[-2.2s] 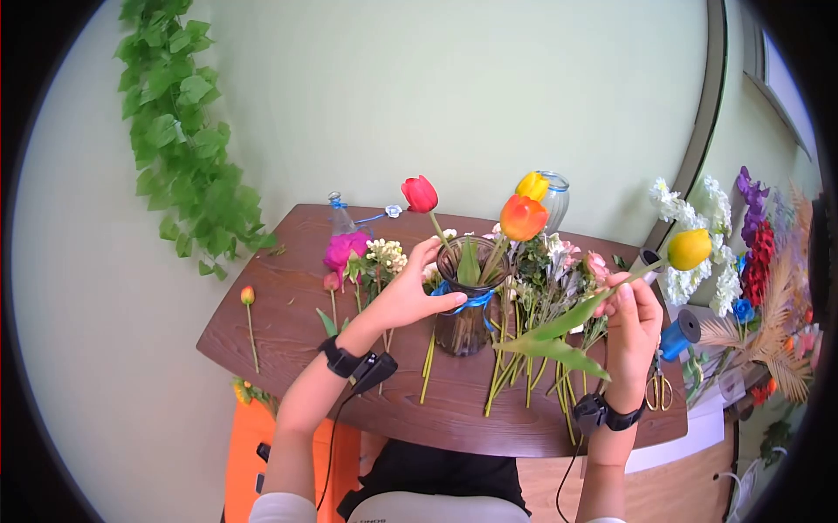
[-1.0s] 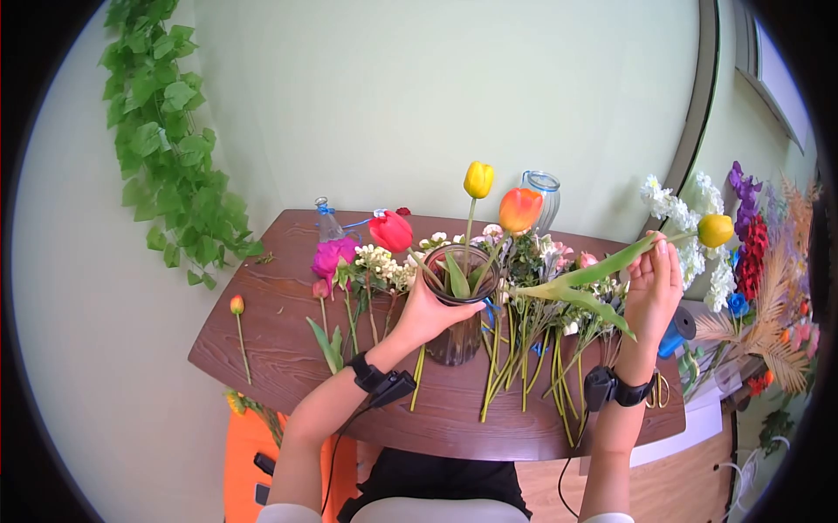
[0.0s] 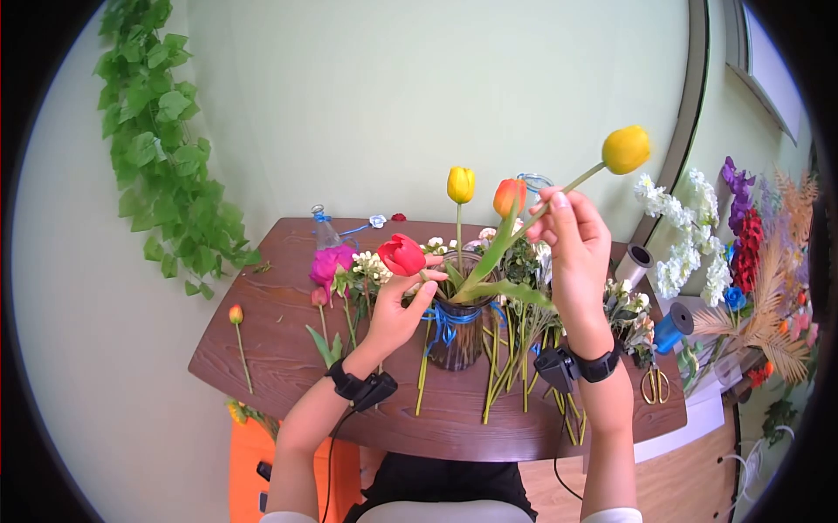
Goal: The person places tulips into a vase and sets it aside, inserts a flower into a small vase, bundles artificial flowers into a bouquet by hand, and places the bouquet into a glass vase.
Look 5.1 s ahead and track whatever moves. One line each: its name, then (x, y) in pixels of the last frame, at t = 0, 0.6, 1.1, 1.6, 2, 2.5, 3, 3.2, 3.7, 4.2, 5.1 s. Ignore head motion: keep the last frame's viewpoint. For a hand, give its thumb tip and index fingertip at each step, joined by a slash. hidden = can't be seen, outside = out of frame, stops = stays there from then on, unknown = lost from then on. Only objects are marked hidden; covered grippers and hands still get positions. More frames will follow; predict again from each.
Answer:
red tulip: (418, 267) (416, 264) (414, 265) (411, 265) (411, 264) (413, 262) (414, 264) (413, 264) (411, 256) (413, 246) (413, 246)
orange tulip: (504, 214) (504, 214) (504, 214) (504, 214) (504, 214) (504, 214) (504, 214) (504, 214) (504, 214) (494, 259) (559, 218)
yellow tulip: (550, 204) (524, 196) (502, 190) (492, 215) (502, 237) (495, 253) (488, 266) (487, 271) (477, 284) stops
left hand: (432, 284)/(442, 280) (433, 280)/(441, 280) (433, 279)/(441, 282) (431, 280)/(440, 284) (433, 278)/(442, 275) (435, 276)/(442, 276) (433, 278)/(441, 280) (433, 277)/(440, 280) (432, 279)/(437, 268) (462, 298)/(459, 285) (459, 296)/(461, 278)
right hand: (561, 197)/(540, 194) (513, 208)/(504, 206) (488, 211)/(486, 217) (480, 247)/(477, 249) (482, 262)/(483, 259) (480, 276)/(485, 270) (474, 289)/(475, 279) (474, 293)/(472, 277) (490, 297)/(492, 286) (487, 265)/(491, 259) (541, 221)/(534, 224)

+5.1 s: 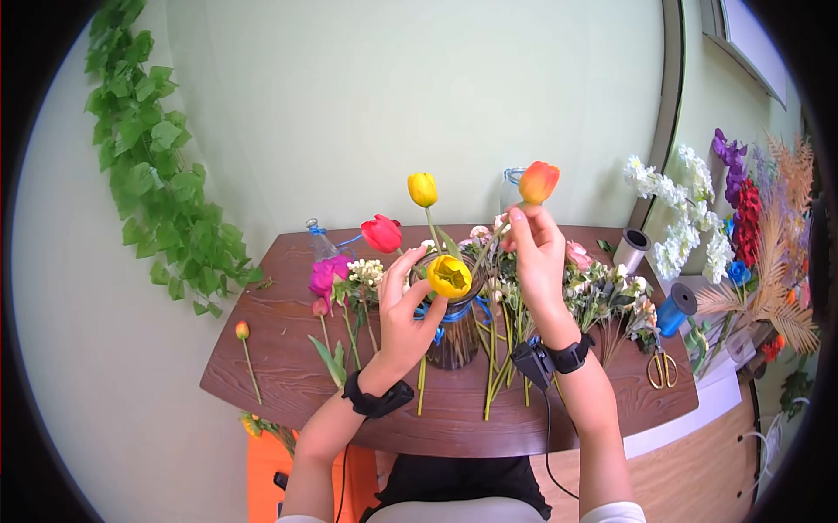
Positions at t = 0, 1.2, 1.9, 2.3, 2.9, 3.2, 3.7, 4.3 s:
orange tulip: (522, 208) (480, 232) stops
yellow tulip: (449, 277) (441, 288) (441, 288) (441, 288) (441, 288) (441, 288) (443, 306) (418, 293)
orange tulip: (247, 356) (247, 356) (244, 355) (242, 308) (506, 380) (557, 307) (580, 243) (547, 224)
left hand: (441, 294)/(440, 277) (362, 310)/(351, 286) (251, 362)/(238, 362) (249, 322)/(250, 323) (461, 405)/(464, 389) (445, 353)/(441, 328) (432, 316)/(424, 289) (437, 299)/(434, 283)
right hand: (514, 213)/(509, 217) (517, 253)/(520, 236) (535, 279)/(530, 274) (540, 287)/(534, 284) (503, 394)/(491, 380) (587, 290)/(577, 285) (629, 218)/(609, 206) (562, 212)/(544, 202)

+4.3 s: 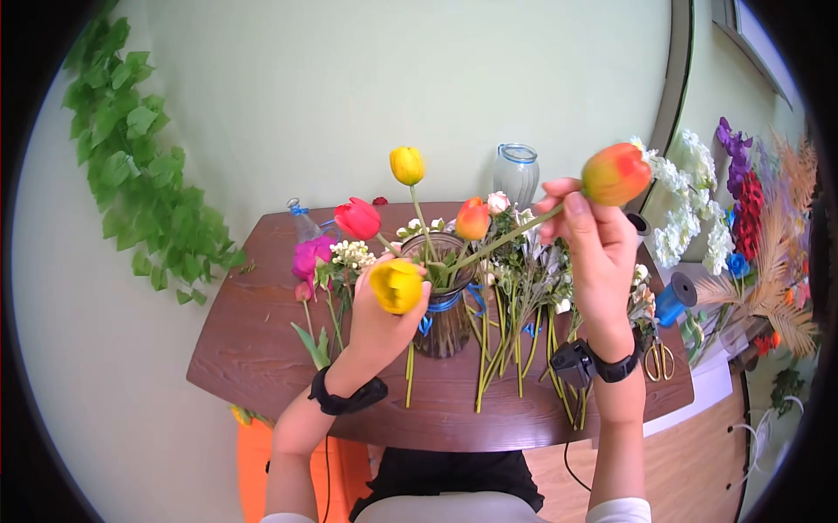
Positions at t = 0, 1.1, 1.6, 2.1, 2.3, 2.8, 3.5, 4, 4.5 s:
orange tulip: (466, 241) (466, 241) (466, 241) (466, 241) (469, 233) (487, 211) (557, 181) (557, 205) (534, 210)
yellow tulip: (402, 284) (370, 281) (389, 294) (397, 299) (397, 299) (397, 299) (406, 302) (405, 303) (420, 303)
orange tulip: (557, 212) (458, 222) (409, 221) (414, 230) stops
left hand: (424, 290)/(420, 271) (417, 287)/(419, 280) (423, 293)/(424, 285) (435, 304)/(430, 270) (439, 302)/(435, 261) (440, 302)/(434, 261) (439, 300)/(434, 261) (438, 301)/(436, 262) (430, 299)/(437, 260)
right hand: (572, 197)/(551, 184) (461, 235)/(454, 221) (420, 232)/(425, 224) (458, 262)/(455, 229) (483, 234)/(505, 202) (478, 206)/(480, 199) (566, 155)/(554, 161) (546, 201)/(526, 205) (506, 216)/(490, 224)

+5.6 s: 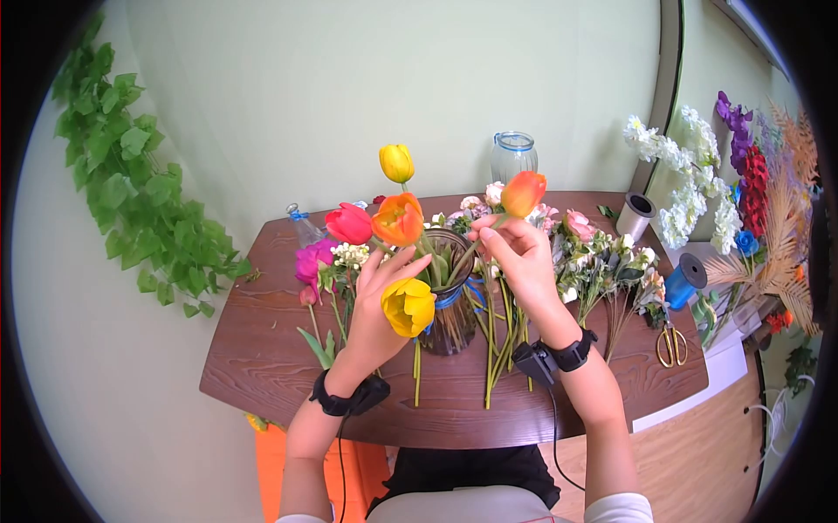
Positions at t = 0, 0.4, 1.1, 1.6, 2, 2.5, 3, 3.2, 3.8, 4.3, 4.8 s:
red tulip: (367, 238) (367, 238) (367, 238) (367, 238) (367, 238) (367, 238) (367, 238) (367, 238) (367, 238) (367, 238) (355, 215)
orange tulip: (503, 220) (482, 177) (485, 196) (485, 209) (486, 212) (486, 212) (486, 212) (486, 212) (486, 212) (486, 212) (482, 229)
yellow tulip: (410, 305) (411, 304) (411, 304) (411, 304) (410, 303) (410, 303) (410, 303) (410, 303) (410, 303) (410, 303) (383, 303)
dusky pink tulip: (316, 331) (316, 331) (316, 331) (316, 331) (317, 335) (317, 339) (236, 291) (265, 323) (554, 361) (627, 224) (612, 193)
left hand: (423, 299)/(426, 261) (424, 298)/(427, 260) (429, 300)/(431, 264) (428, 302)/(429, 265) (360, 309)/(358, 279) (316, 328)/(300, 324) (237, 285)/(241, 288) (274, 330)/(279, 326) (474, 401)/(477, 379) (450, 308)/(396, 264) (443, 298)/(391, 253)
right hand: (485, 230)/(477, 227) (470, 197)/(473, 201) (472, 213)/(480, 218) (471, 225)/(475, 219) (505, 240)/(510, 217) (534, 254)/(531, 247) (561, 259)/(558, 253) (531, 312)/(524, 306) (561, 364)/(552, 348) (644, 207)/(632, 198) (631, 172)/(614, 162)

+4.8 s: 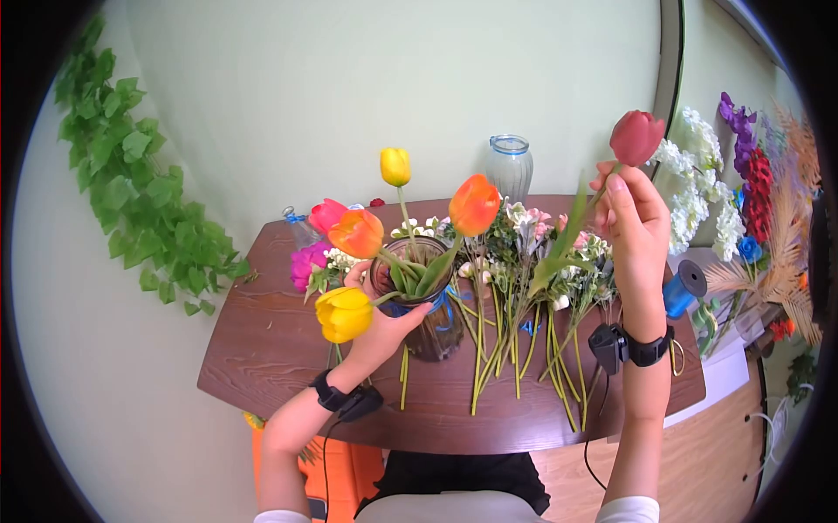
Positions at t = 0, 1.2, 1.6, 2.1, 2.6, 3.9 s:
dark glass vase with blue ribbon: (422, 305) (418, 324) stops
red tulip: (337, 222) (381, 218) stops
yellow tulip: (399, 191) (447, 210) stops
orange tulip: (460, 237) (340, 247) stops
yellow tulip: (355, 310) (294, 282) stops
orange tulip: (365, 242) (408, 302) (410, 303) (388, 303) (371, 312) (347, 297)
dusky pink tulip: (596, 200) (498, 165) (463, 168) (439, 200) (433, 229) (509, 209)
left hand: (425, 304)/(373, 259) (345, 315)/(342, 304) (393, 327)/(381, 303) (390, 321)/(381, 306) (394, 320)/(386, 303) (382, 306)/(378, 300)
right hand: (616, 177)/(599, 167) (577, 129)/(554, 109) (529, 148)/(506, 130) (469, 202)/(447, 195) (445, 240)/(426, 222) (533, 204)/(510, 198)

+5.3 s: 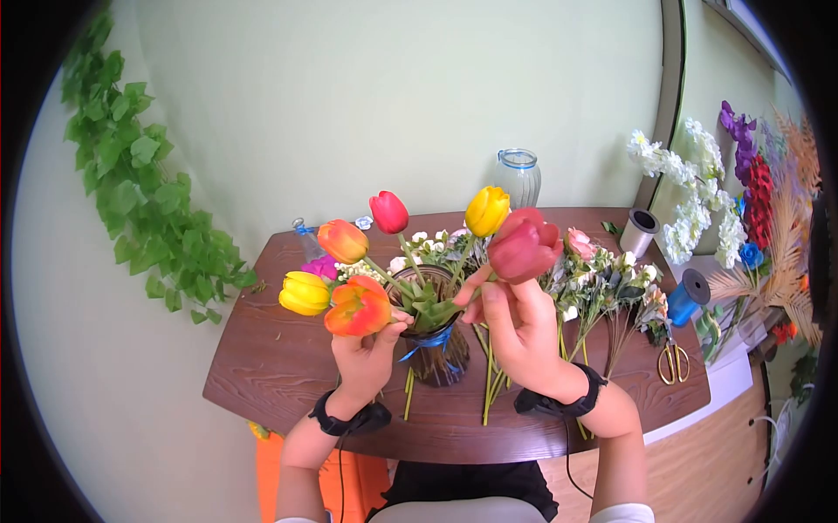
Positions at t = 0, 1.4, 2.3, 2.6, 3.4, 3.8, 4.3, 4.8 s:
red tulip: (398, 234) (398, 234) (398, 234) (398, 234) (398, 234) (397, 209) (388, 215) hidden
yellow tulip: (474, 235) (474, 235) (474, 235) (474, 235) (474, 235) (479, 224) (462, 215) (441, 218)
orange tulip: (364, 259) (364, 259) (364, 259) (364, 259) (364, 259) (378, 238) (379, 244) (381, 254)
yellow tulip: (318, 297) (318, 297) (318, 297) (318, 297) (318, 297) (345, 277) (355, 288) (374, 301)
orange tulip: (363, 309) (363, 325) (368, 325) (371, 317) (392, 291) (415, 254) (444, 254) (469, 254)
dusky pink tulip: (498, 272) (481, 290) (480, 298) (479, 299) (478, 285) (492, 256) (494, 247) (498, 228)
left hand: (402, 322)/(399, 317) (407, 329)/(403, 321) (406, 330)/(402, 318) (404, 327)/(402, 318) (398, 360)/(350, 330) (438, 353)/(387, 303) (442, 354)/(400, 310) (452, 353)/(378, 301)
right hand: (492, 288)/(476, 264) (457, 313)/(455, 297) (457, 319)/(457, 304) (458, 320)/(457, 305) (508, 402)/(509, 390) (502, 431)/(497, 437) (499, 434)/(499, 447) (494, 438)/(497, 449)

